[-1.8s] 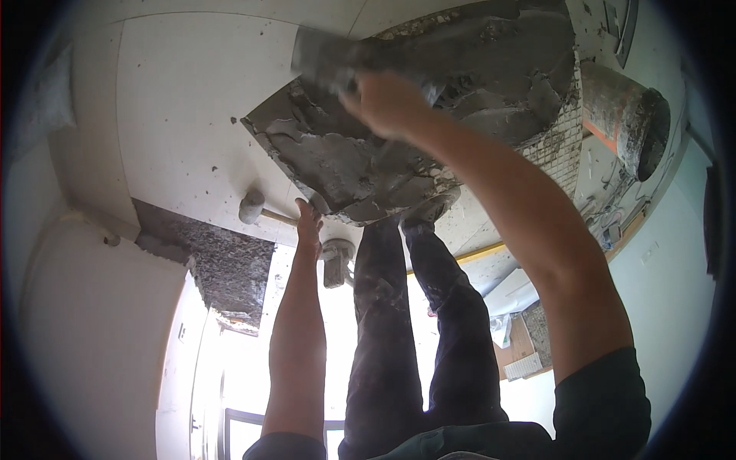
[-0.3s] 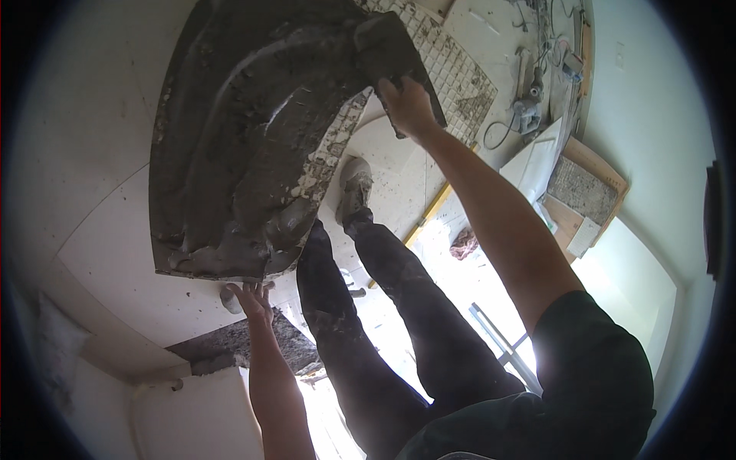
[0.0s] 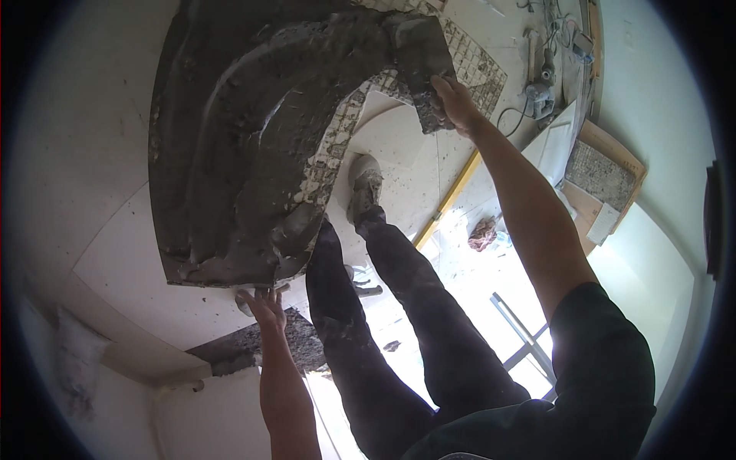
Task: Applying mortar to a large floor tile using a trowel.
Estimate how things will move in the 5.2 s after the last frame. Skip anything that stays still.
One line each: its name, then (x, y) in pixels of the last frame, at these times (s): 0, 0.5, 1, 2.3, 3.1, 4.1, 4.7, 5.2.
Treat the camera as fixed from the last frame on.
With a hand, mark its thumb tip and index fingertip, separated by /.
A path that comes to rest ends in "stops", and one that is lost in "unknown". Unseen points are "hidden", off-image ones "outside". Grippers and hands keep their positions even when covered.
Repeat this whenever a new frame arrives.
rectangular steel trowel: (427, 71) (385, 95) (384, 55) (358, 57) (435, 132) (358, 127) (375, 155) (355, 153)
left hand: (237, 294)/(258, 282) (368, 340)/(344, 323) (362, 335)/(335, 317) (368, 329)/(340, 313) (363, 328)/(335, 310) (376, 327)/(349, 311) (385, 324)/(359, 310) unknown
right hand: (430, 76)/(428, 90) (362, 124)/(380, 121) (353, 58)/(369, 72) (327, 73)/(347, 78) (457, 113)/(443, 128) (372, 113)/(377, 143) (384, 164)/(392, 167) (367, 150)/(372, 161)

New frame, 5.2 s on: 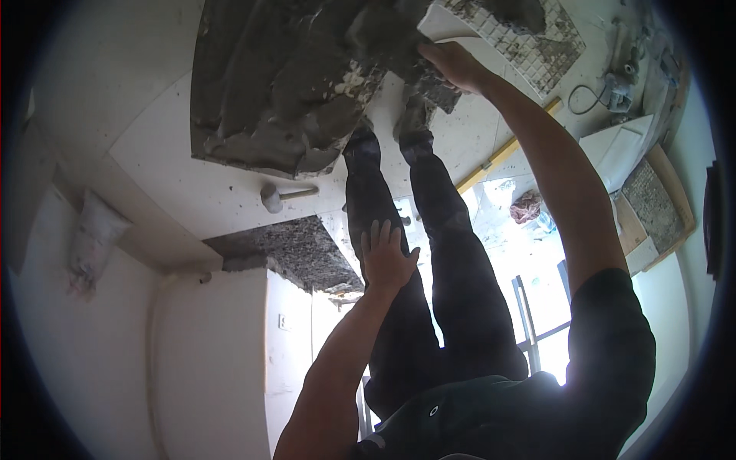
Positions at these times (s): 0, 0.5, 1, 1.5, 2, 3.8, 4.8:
rectangular steel trowel: (412, 62) (410, 112) (374, 132) (358, 171) (301, 101) outside outside
right hand: (426, 61)/(429, 74) (413, 119)/(434, 116) (377, 148)/(396, 142) (348, 185)/(366, 174) (301, 137)/(316, 121) outside outside

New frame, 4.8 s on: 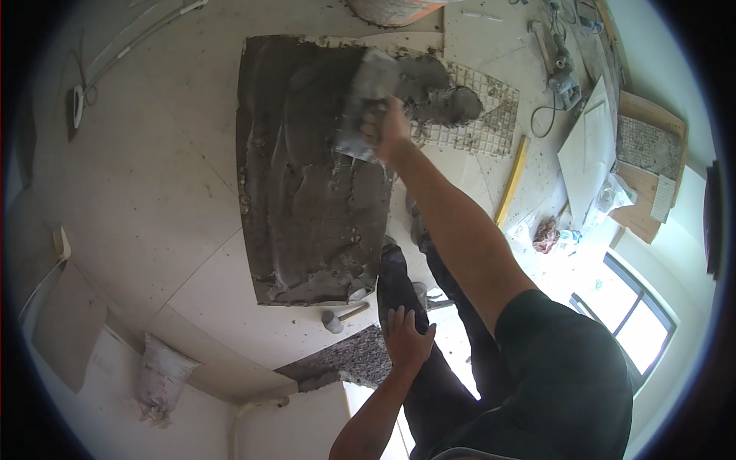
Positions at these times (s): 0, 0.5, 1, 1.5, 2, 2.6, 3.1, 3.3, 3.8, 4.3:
rectangular steel trowel: (368, 105) (402, 90) (343, 55) (455, 74) (489, 96) (372, 85) (474, 131) (492, 138) (505, 159) (368, 47)
right hand: (385, 98)/(376, 108) (386, 103)/(398, 112) (328, 63)/(339, 81) (451, 61)/(447, 77) (481, 84)/(472, 100) (342, 94)/(351, 105) (463, 132)/(459, 143) (486, 140)/(482, 146) (508, 161)/(499, 168) (358, 53)/(359, 68)

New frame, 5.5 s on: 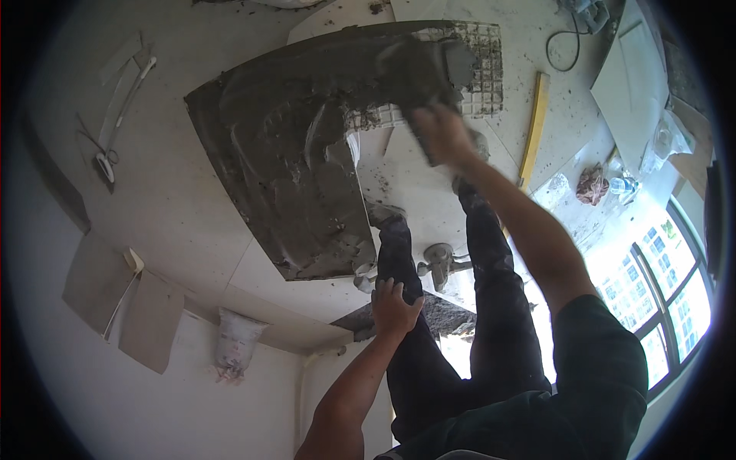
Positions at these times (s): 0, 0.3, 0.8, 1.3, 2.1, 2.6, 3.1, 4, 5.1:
rectangular steel trowel: (423, 99) (382, 109) (474, 110) (493, 91) (497, 83) (453, 89) (345, 112) (301, 209) (394, 149)
right hand: (417, 115)/(426, 117) (356, 126)/(376, 130) (462, 110)/(468, 119) (488, 87)/(487, 104) (509, 88)/(504, 97) (467, 85)/(466, 105) (354, 106)/(362, 124) (302, 216)/(315, 216) (397, 166)/(407, 164)

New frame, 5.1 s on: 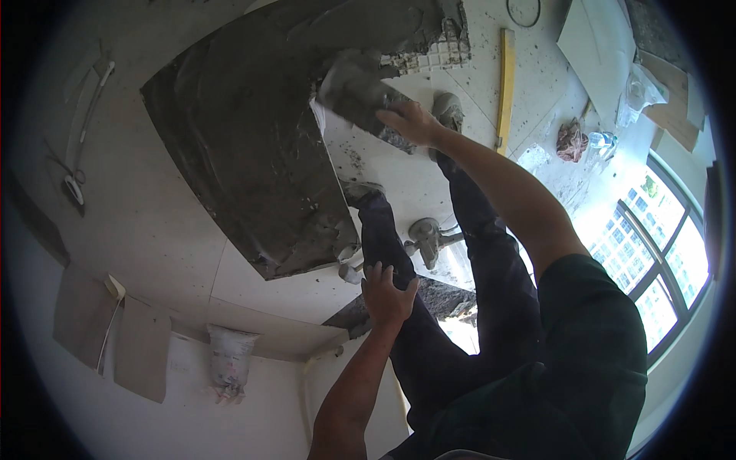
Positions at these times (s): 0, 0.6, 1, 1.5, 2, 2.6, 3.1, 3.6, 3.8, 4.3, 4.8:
rectangular steel trowel: (370, 106) (330, 101) (431, 83) (466, 96) (476, 69) (460, 104) (441, 103) (389, 103) (377, 103) (307, 177) (383, 206)
left hand: (414, 281)/(388, 267) (413, 279)/(388, 265) (410, 277)/(384, 264) (413, 277)/(387, 264) (417, 275)/(391, 262) (418, 276)/(392, 264) (424, 274)/(396, 262) (429, 272)/(401, 260) (435, 270)/(408, 258) (443, 273)/(421, 263) (435, 278)/(413, 267)
right hand: (375, 121)/(385, 123) (315, 130)/(328, 125) (411, 95)/(422, 101) (463, 95)/(464, 107) (474, 69)/(469, 81) (469, 118)/(470, 123) (448, 118)/(452, 116) (398, 117)/(404, 113) (383, 114)/(393, 112) (321, 194)/(334, 180) (394, 229)/(403, 214)

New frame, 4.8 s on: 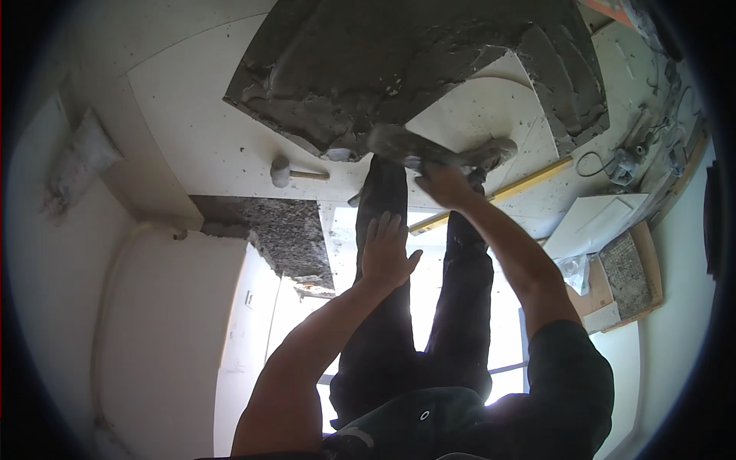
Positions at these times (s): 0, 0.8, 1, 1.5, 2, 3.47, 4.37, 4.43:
rectangular steel trowel: (423, 154) (399, 133) (374, 138) (367, 120) (326, 43) outside (676, 81) (676, 81)
right hand: (415, 180)/(426, 175) (395, 121)/(403, 137) (369, 133)/(388, 142) (375, 138)/(384, 121) (319, 74)/(342, 65) outside (665, 103)/(676, 96) (658, 120)/(674, 114)

